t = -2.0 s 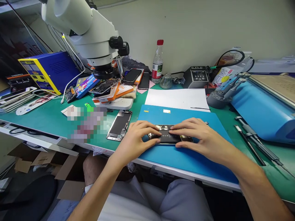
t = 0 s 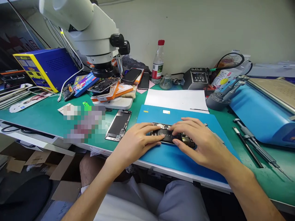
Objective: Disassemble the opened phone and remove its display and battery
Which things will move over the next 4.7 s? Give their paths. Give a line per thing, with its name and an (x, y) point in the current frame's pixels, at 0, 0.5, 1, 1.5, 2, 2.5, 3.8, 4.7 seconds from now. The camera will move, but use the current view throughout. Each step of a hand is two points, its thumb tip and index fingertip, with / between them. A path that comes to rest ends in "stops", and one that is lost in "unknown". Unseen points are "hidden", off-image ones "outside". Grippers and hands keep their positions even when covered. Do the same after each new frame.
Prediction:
opened phone body with black battery: (171, 136) (169, 135) (166, 134) (167, 134) (166, 134) (171, 135) (173, 136) (174, 136)
left hand: (160, 142)/(166, 136) (159, 141)/(165, 137) (160, 141)/(165, 137) (160, 140)/(164, 136) (160, 140)/(164, 136) (160, 141)/(165, 137) (160, 142)/(163, 139) (145, 114)/(145, 114)
right hand: (175, 140)/(172, 133) (171, 140)/(168, 131) (170, 135)/(167, 133) (173, 133)/(168, 129) (171, 133)/(166, 130) (178, 131)/(173, 127) (186, 135)/(182, 139) (189, 130)/(182, 129)

